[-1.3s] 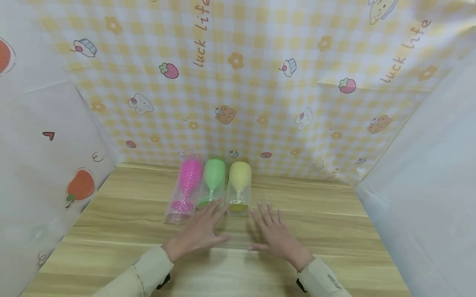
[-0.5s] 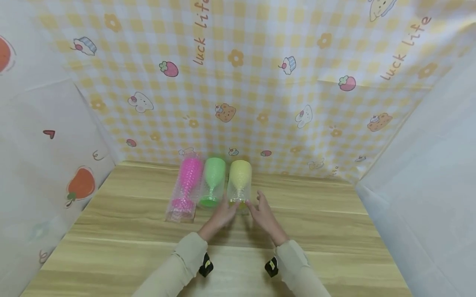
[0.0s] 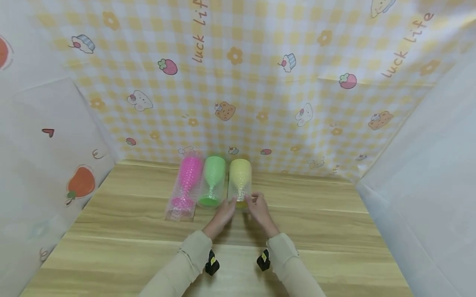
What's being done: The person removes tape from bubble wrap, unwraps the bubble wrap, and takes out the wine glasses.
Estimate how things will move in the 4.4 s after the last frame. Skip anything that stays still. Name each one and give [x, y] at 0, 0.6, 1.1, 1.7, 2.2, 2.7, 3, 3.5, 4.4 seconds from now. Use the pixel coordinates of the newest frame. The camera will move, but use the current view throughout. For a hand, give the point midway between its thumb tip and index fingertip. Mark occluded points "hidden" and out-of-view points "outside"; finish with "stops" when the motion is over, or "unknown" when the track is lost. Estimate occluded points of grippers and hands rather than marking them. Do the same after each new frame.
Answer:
yellow plastic wine glass: [240, 180] [241, 183] [240, 191] [238, 209] [235, 220] [233, 230] [233, 231] [233, 232] [241, 238]
clear bubble wrap sheet: [240, 190] [240, 192] [240, 200] [237, 219] [234, 231] [233, 242] [233, 245] [231, 249] [238, 253]
left hand: [227, 199] [227, 203] [227, 212] [225, 233] [221, 248] [220, 258] [215, 248] [216, 221] [230, 222]
right hand: [247, 196] [246, 202] [245, 213] [243, 235] [240, 251] [241, 261] [245, 247] [227, 221] [248, 228]

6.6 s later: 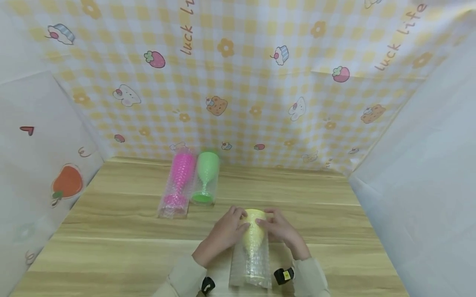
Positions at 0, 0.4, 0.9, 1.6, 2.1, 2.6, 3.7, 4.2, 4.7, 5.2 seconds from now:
yellow plastic wine glass: [253, 238] [253, 239] [253, 239] [252, 238] [251, 238] [251, 238] [244, 240] [238, 242] [241, 241] [253, 242]
clear bubble wrap sheet: [251, 253] [252, 254] [251, 254] [251, 253] [248, 253] [243, 253] [227, 256] [219, 258] [218, 258] [224, 258]
left hand: [246, 222] [248, 229] [247, 229] [242, 226] [228, 226] [205, 231] [208, 250] [202, 254] stops
right hand: [259, 216] [257, 217] [256, 217] [255, 217] [255, 217] [254, 217] [248, 218] [226, 224] [220, 252] [242, 250]

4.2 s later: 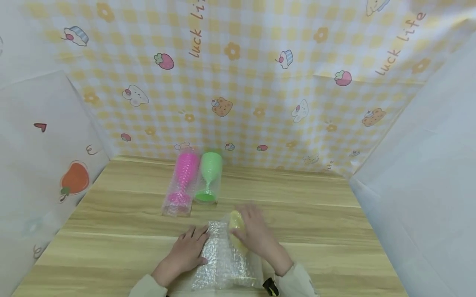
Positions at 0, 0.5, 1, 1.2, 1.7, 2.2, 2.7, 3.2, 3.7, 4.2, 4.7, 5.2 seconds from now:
yellow plastic wine glass: [241, 239] [244, 238] [256, 240] [263, 239] [277, 242] [287, 243] [287, 243] [287, 243] [283, 239] [280, 236] stops
clear bubble wrap sheet: [223, 254] [221, 254] [228, 255] [231, 254] [238, 255] [245, 256] [247, 255] [246, 255] [245, 250] stops
left hand: [205, 251] [205, 250] [205, 251] [205, 251] [206, 250] [206, 251] [201, 250] [197, 252] [193, 247] stops
right hand: [230, 222] [224, 249] [245, 247] [260, 247] [288, 247] [302, 255] [299, 259] [298, 259] [295, 254] [295, 250] [279, 265] [275, 263]

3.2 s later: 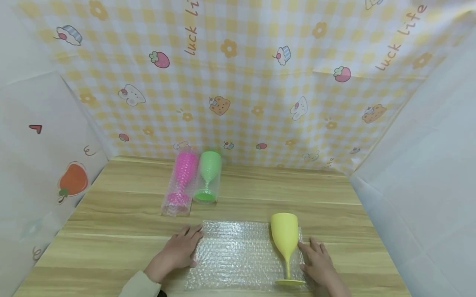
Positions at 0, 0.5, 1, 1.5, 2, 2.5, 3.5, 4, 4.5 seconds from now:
yellow plastic wine glass: [286, 243] [283, 238] [280, 235] [280, 236] [277, 236] [273, 210] [265, 191] [264, 188] [264, 187]
left hand: [196, 252] [192, 247] stops
right hand: [298, 258] [295, 253] [295, 249] [279, 264] [275, 262] [269, 232] [257, 202] [258, 213] [257, 210]

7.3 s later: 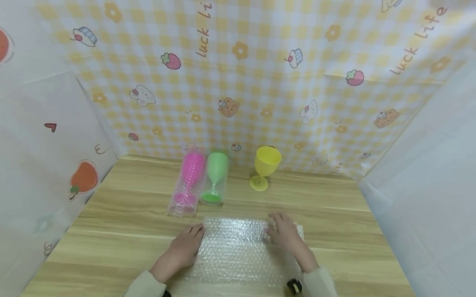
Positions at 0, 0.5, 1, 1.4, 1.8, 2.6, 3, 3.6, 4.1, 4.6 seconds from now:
clear bubble wrap sheet: [250, 250] [250, 249] [253, 249] [257, 248] [268, 240] [306, 221] [314, 211] [317, 202] [316, 198] [316, 197]
left hand: [196, 244] [197, 244] [203, 278] [209, 276] [223, 266] [268, 245] [277, 230] [283, 227] [282, 227] [282, 223]
right hand: [265, 224] [275, 271] [275, 276] [277, 272] [289, 267] [322, 240] [331, 229] [331, 224] [332, 220] [331, 219]

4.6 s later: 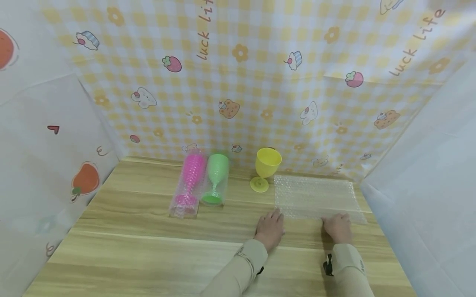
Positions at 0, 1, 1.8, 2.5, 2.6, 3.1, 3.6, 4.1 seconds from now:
green wine glass in bubble wrap: [216, 177] [216, 177] [216, 177] [221, 179] [222, 180] [221, 180] [221, 187] [227, 202]
left hand: [282, 224] [258, 225] [207, 196] [206, 193] [207, 194] [208, 198] [211, 206] [214, 225]
right hand: [332, 220] [312, 229] [226, 199] [220, 196] [221, 197] [222, 200] [226, 208] [229, 228]

